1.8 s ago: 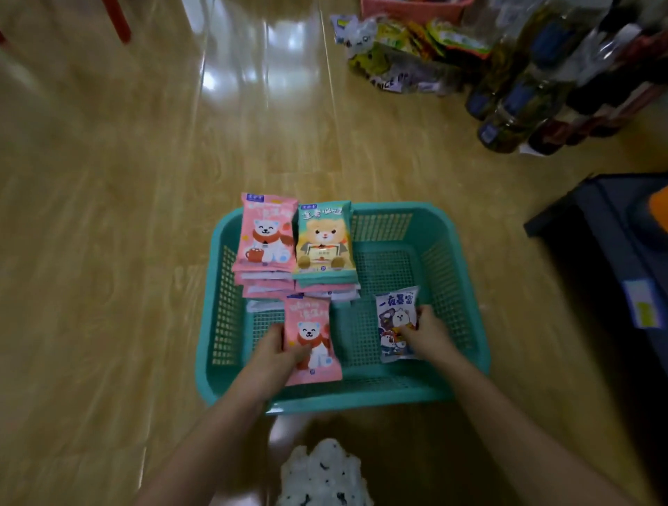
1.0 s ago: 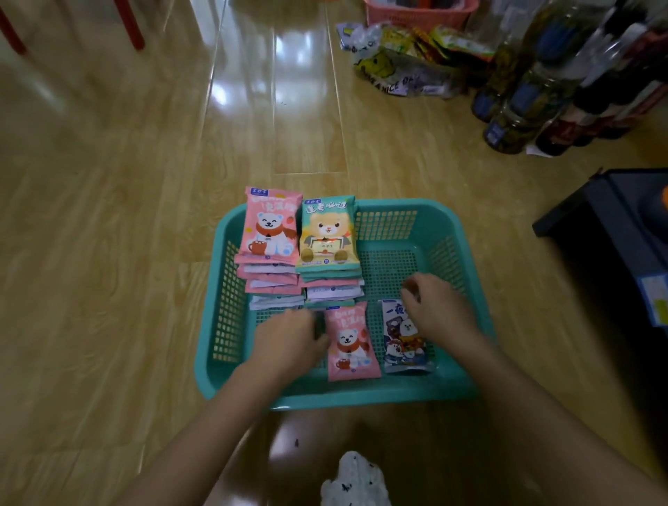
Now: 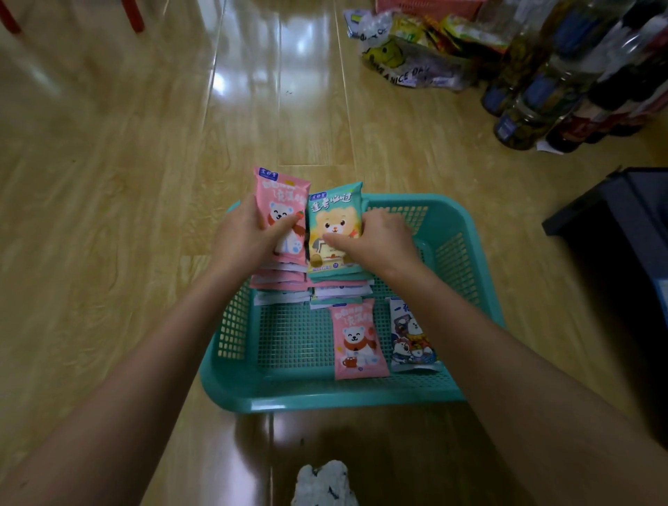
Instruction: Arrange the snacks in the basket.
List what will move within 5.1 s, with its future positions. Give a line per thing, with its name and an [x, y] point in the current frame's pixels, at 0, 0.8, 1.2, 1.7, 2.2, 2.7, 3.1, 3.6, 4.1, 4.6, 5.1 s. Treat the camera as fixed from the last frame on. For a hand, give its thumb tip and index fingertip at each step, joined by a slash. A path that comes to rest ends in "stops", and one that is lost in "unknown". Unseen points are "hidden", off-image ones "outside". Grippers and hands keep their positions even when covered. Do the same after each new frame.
pink polar bear pack: [282, 215] [336, 345] [359, 339] stops
green tan bear pack: [335, 226] [410, 261] [404, 267] [415, 260] [415, 260] [415, 260] hidden hidden hidden hidden hidden
blue bear and rabbit pack: hidden [284, 229] [284, 229] [288, 225] [287, 227] [294, 238] [284, 349] [285, 341] [290, 338] stops
green tan bear pack: hidden [342, 234] [342, 234] [340, 233] [344, 231] [422, 263] [408, 270] [418, 272] [418, 272] [418, 272] hidden
green tan bear pack: hidden hidden hidden hidden hidden [341, 241] [341, 241] [341, 241] [338, 241] [411, 232] [417, 263]
pink polar bear pack: hidden hidden hidden hidden hidden hidden [275, 239] [275, 239] [281, 239] [279, 228] [341, 319]
left hand: [298, 211]/[274, 206] [324, 333]/[335, 328] [346, 341]/[348, 342] [297, 222]/[273, 220] [299, 226]/[257, 211] [303, 238]/[279, 224] [284, 338]/[283, 329] [264, 326]/[257, 316] [292, 241]/[256, 221] [299, 226]/[270, 225] [338, 317]/[344, 304]
right hand: [321, 231]/[352, 239] [410, 258]/[416, 271] [405, 257]/[411, 245] [329, 237]/[366, 220] [342, 231]/[365, 239] [421, 259]/[431, 264] [415, 271]/[434, 260] [360, 226]/[369, 223] [328, 246]/[359, 234] [418, 230]/[417, 238] [431, 264]/[448, 262]

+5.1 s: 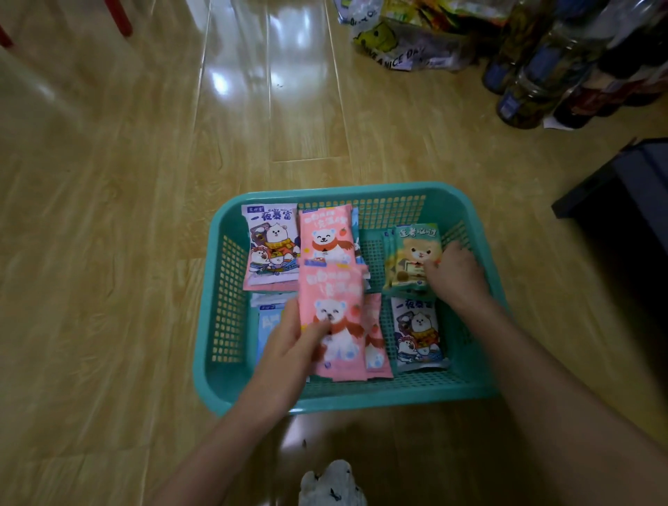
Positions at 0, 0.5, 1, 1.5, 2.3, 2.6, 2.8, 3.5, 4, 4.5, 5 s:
pink polar bear pack: [332, 319] [362, 337] [359, 339] [359, 339] hidden hidden hidden hidden hidden hidden hidden
pink polar bear pack: [327, 239] [327, 239] [325, 245] [347, 250] [353, 333] stops
purple cartoon pack: [272, 242] [272, 242] [274, 241] [280, 239] [316, 278] [419, 332] [425, 329] [413, 331] stops
pink polar bear pack: hidden hidden hidden hidden [275, 251] [275, 251] [275, 251] [281, 254] [278, 245] [224, 256] [229, 267]
blue bear and rabbit pack: hidden hidden hidden hidden [343, 244] [343, 244] [343, 244] [332, 247] [340, 246] [279, 342] [266, 342]
left hand: [329, 317]/[335, 304] [363, 335]/[337, 341] [288, 239]/[249, 228] [292, 239]/[267, 234] [305, 278]/[306, 283] [418, 331]/[409, 322] [424, 332]/[406, 312] [287, 258]/[253, 253] [286, 244]/[261, 251] [220, 257]/[225, 246] [220, 268]/[227, 263]
right hand: [431, 256]/[449, 252] [383, 226]/[378, 226] [315, 252]/[355, 227] [351, 247]/[351, 249] [381, 320]/[401, 339] [463, 250]/[459, 253] [458, 252]/[455, 254] [327, 244]/[364, 227] [342, 245]/[361, 241] [283, 338]/[305, 323] [287, 344]/[296, 340]

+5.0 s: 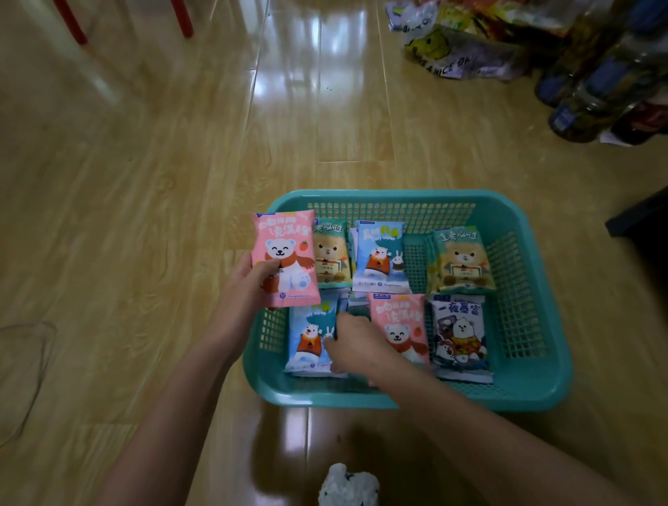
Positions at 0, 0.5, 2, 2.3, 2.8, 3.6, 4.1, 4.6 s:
pink polar bear pack: [286, 259] [405, 336] [398, 338] stops
green tan bear pack: [330, 252] [330, 252] [289, 227] [254, 246] [354, 243] [492, 239] [464, 247] [464, 247]
blue bear and rabbit pack: [380, 256] [380, 256] [368, 259] [308, 328] stops
blue bear and rabbit pack: hidden hidden [324, 257] [324, 257] [324, 257] [324, 257] [325, 254] [326, 228]
purple cartoon pack: hidden hidden hidden [387, 243] [387, 243] [387, 243] [378, 251] [419, 227]
left hand: [277, 259]/[284, 254] [396, 347]/[398, 344] [288, 225]/[290, 223] [244, 244]/[248, 246] [347, 252]/[335, 251] [412, 230]/[398, 239] [329, 258]/[299, 250] [331, 228]/[308, 219]
right hand: [330, 339]/[338, 336] [459, 285]/[448, 279] [368, 252]/[373, 254] [311, 318]/[331, 283] [412, 256]/[413, 255] [483, 238]/[478, 238] [367, 268]/[397, 263] [416, 229]/[429, 228]

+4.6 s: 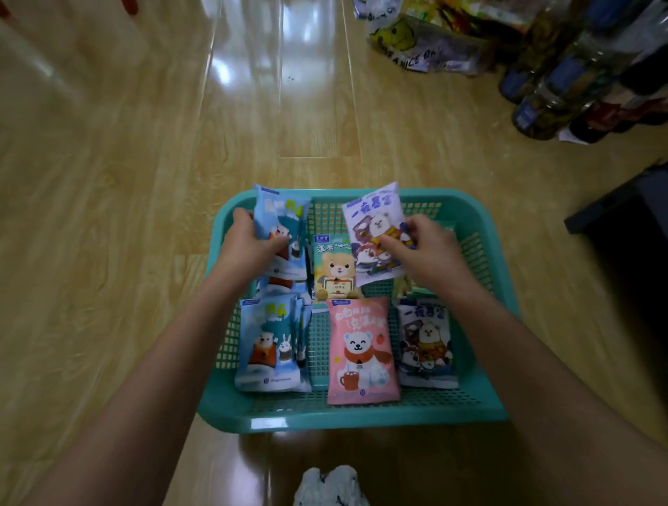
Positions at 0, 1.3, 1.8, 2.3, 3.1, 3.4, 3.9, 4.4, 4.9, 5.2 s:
blue bear and rabbit pack: [282, 233] [284, 345] [273, 348] [273, 348] hidden hidden hidden hidden hidden hidden
purple cartoon pack: [378, 234] [420, 352] [420, 352] [420, 352] [420, 352] [420, 352] [420, 352] [420, 352] [420, 352] hidden
green tan bear pack: [335, 269] [335, 269] [333, 267] [362, 222] [433, 253] [447, 251] stops
blue bear and rabbit pack: [282, 287] [282, 287] [282, 261] [289, 240] [266, 337] [269, 346] stops
purple cartoon pack: hidden hidden hidden [334, 271] [334, 271] [334, 271] [332, 266] [328, 263] [416, 250] [447, 360]
purple cartoon pack: hidden hidden hidden hidden [278, 267] [278, 267] [285, 263] [289, 262] [290, 243] [335, 296]
left hand: [289, 232]/[264, 222] [270, 321]/[257, 309] [303, 276]/[263, 251] [295, 244]/[275, 243] [276, 321]/[259, 304] [259, 340]/[243, 350] [298, 273]/[262, 250] [299, 271]/[279, 260] [303, 252]/[290, 231] [340, 294]/[337, 281]
right hand: [379, 233]/[393, 231] [352, 263]/[363, 272] [326, 280]/[354, 277] [364, 224]/[375, 217] [438, 234]/[443, 229] [389, 242]/[390, 239] [330, 273]/[368, 276] [333, 279]/[350, 266] [423, 268]/[435, 256] [450, 366]/[460, 357]

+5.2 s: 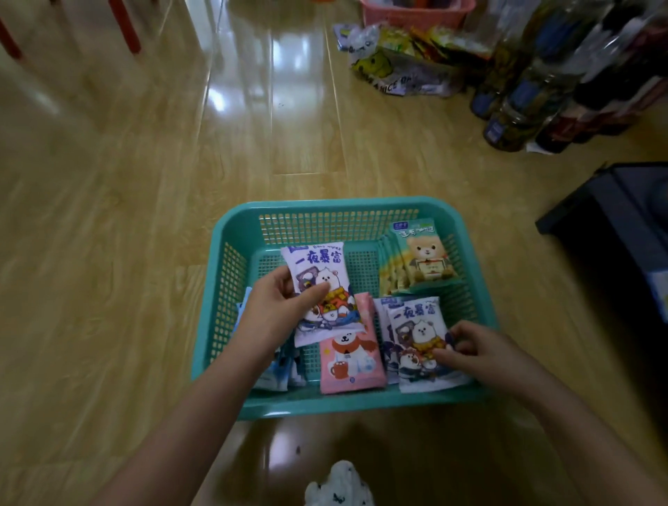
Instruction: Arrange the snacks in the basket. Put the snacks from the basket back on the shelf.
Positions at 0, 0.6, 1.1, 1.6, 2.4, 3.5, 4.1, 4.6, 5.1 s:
pink polar bear pack: [352, 352] [352, 352] [352, 352] [348, 333] hidden hidden hidden hidden hidden
blue bear and rabbit pack: [266, 355] [266, 355] [266, 355] [257, 325] hidden hidden hidden hidden hidden
purple cartoon pack: [323, 292] [419, 336] [417, 337] [418, 331] hidden hidden hidden hidden hidden
left hand: [326, 288]/[324, 278] [425, 325]/[403, 311] [290, 275]/[253, 252] [227, 304]/[244, 306] unknown
right hand: [430, 352]/[439, 344] [468, 304]/[473, 294] [474, 304]/[486, 281] [469, 318]/[469, 281] unknown

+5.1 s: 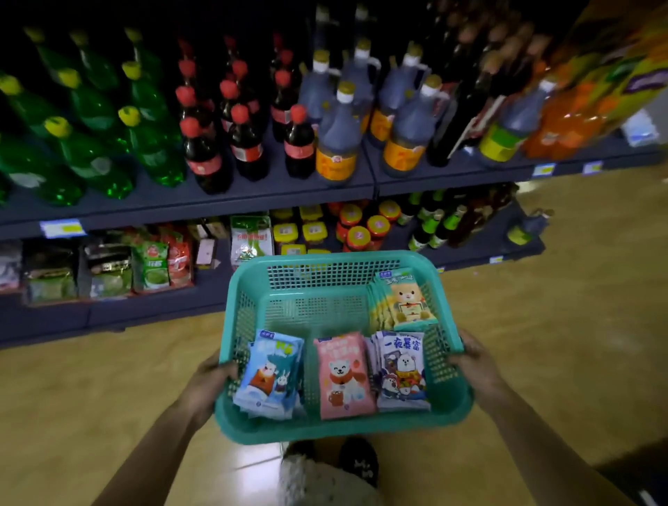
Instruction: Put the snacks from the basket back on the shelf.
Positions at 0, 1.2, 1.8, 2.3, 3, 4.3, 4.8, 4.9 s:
pink polar bear pack: [344, 376] [331, 361] [331, 361] [331, 361] [331, 361] hidden hidden hidden
green tan bear pack: [406, 297] [349, 329] [349, 329] [349, 329] [349, 329] hidden hidden hidden
blue bear and rabbit pack: [269, 373] [303, 357] hidden hidden hidden hidden hidden hidden
purple cartoon pack: [402, 369] [337, 361] [337, 361] [337, 361] [337, 361] hidden hidden hidden
stack of blue packs: hidden hidden [302, 359] [333, 336] [337, 340] hidden hidden hidden
stack of blue packs: hidden hidden [309, 371] [306, 357] [310, 352] hidden hidden hidden
left hand: [229, 381]/[245, 363] [285, 352]/[283, 346] [279, 351]/[286, 349] [305, 355]/[292, 350] [318, 356]/[313, 352] unknown
right hand: [450, 363]/[439, 329] [352, 334]/[354, 326] [299, 360]/[308, 345] [333, 340]/[334, 328] [336, 331]/[333, 330] unknown

